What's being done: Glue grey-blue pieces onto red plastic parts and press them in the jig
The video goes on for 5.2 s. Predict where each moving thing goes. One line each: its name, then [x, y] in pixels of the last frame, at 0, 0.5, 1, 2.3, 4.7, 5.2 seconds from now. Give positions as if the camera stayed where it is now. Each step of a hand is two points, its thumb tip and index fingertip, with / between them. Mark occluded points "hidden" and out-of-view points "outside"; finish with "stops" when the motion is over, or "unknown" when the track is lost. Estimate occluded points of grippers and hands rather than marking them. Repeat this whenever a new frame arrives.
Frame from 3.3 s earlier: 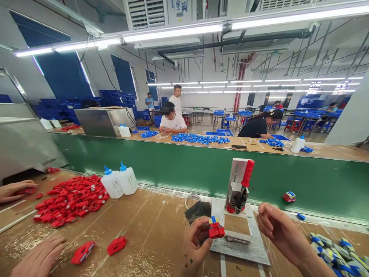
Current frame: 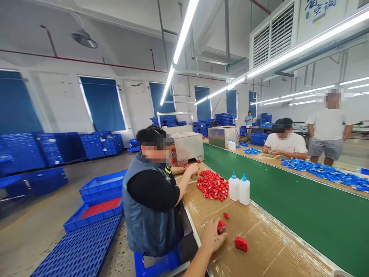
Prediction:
red plastic part: [221, 227] outside outside outside outside outside
left hand: [223, 224]/[220, 219] outside outside unknown

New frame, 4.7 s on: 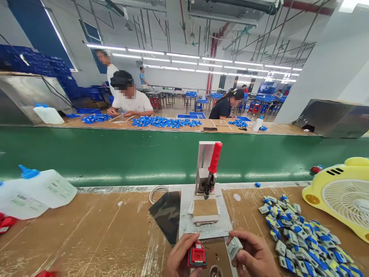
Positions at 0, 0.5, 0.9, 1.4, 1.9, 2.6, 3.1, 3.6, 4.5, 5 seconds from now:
red plastic part: [197, 255] [197, 258] [198, 252] [205, 235] [205, 205] [203, 204] stops
red plastic part: [46, 275] [46, 275] [46, 275] [46, 275] [46, 275] [46, 275] [46, 275] [106, 263] [200, 246] [184, 235]
grey-blue plastic piece: [234, 248] [210, 258] [206, 246] hidden hidden hidden hidden hidden hidden hidden
thin wooden glue stick: hidden hidden hidden hidden hidden hidden hidden [217, 276] [223, 247] [225, 251]
red press jig lever: [215, 158] [215, 158] [215, 158] [215, 158] [215, 158] [210, 206] [209, 212] stops
left hand: [199, 268]/[200, 236] [200, 274]/[199, 241] [202, 263]/[202, 238] [206, 253]/[206, 227] [203, 212]/[204, 205] [204, 212]/[207, 203] [149, 222]/[153, 216] unknown
right hand: [239, 253]/[227, 236] [209, 273]/[198, 254] [202, 273]/[194, 237] [203, 236]/[193, 223] [228, 151]/[223, 146] [205, 226]/[193, 226] unknown

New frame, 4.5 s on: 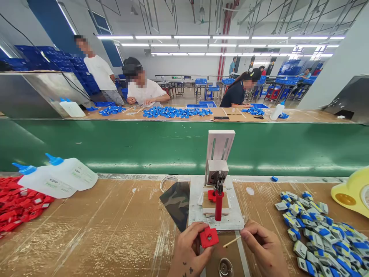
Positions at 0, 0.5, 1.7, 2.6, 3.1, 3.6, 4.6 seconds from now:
red plastic part: [209, 238] [192, 226] [208, 239] [213, 247] [212, 238] [221, 255] [187, 249]
grey-blue plastic piece: hidden hidden hidden hidden hidden [283, 226] [228, 230]
thin wooden glue stick: [232, 242] [235, 246] [227, 258] [224, 241] [229, 263] stops
left hand: [206, 247]/[211, 229] [198, 234]/[193, 221] [210, 252]/[210, 231] [214, 261]/[214, 236] [206, 241]/[200, 222] [205, 244]/[202, 222] [193, 239]/[197, 219]
right hand: [240, 229]/[240, 244] [243, 233]/[243, 247] [232, 246]/[234, 260] [233, 233]/[232, 246] [245, 236]/[247, 242] [280, 232]/[269, 223] [224, 237]/[217, 220]

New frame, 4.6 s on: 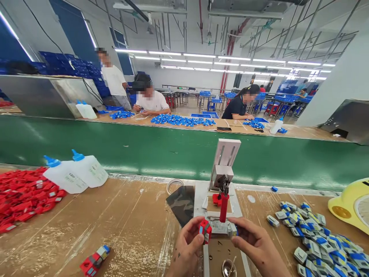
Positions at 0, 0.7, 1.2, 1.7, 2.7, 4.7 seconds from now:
red and grey-blue toy assembly: [95, 261] [95, 261] [95, 261] [95, 261] [95, 261] [122, 254]
red plastic part: [217, 199] [217, 199] [217, 199] [217, 199] [217, 199] [247, 174]
red plastic part: [204, 231] [208, 238] [214, 250] [212, 244] [218, 198] [216, 200]
grey-blue plastic piece: [232, 229] [219, 242] [215, 236] hidden hidden hidden
red press jig lever: [224, 208] [224, 208] [224, 208] [224, 208] [244, 214] [222, 208]
left hand: [201, 235]/[203, 219] [211, 252]/[208, 229] [212, 257]/[210, 224] [212, 258]/[214, 234] [219, 207]/[219, 199] [130, 253]/[128, 237]
right hand: [229, 235]/[222, 220] [220, 249]/[210, 236] [209, 254]/[207, 229] [209, 237]/[215, 256] [244, 215]/[253, 233] [247, 166]/[246, 172]

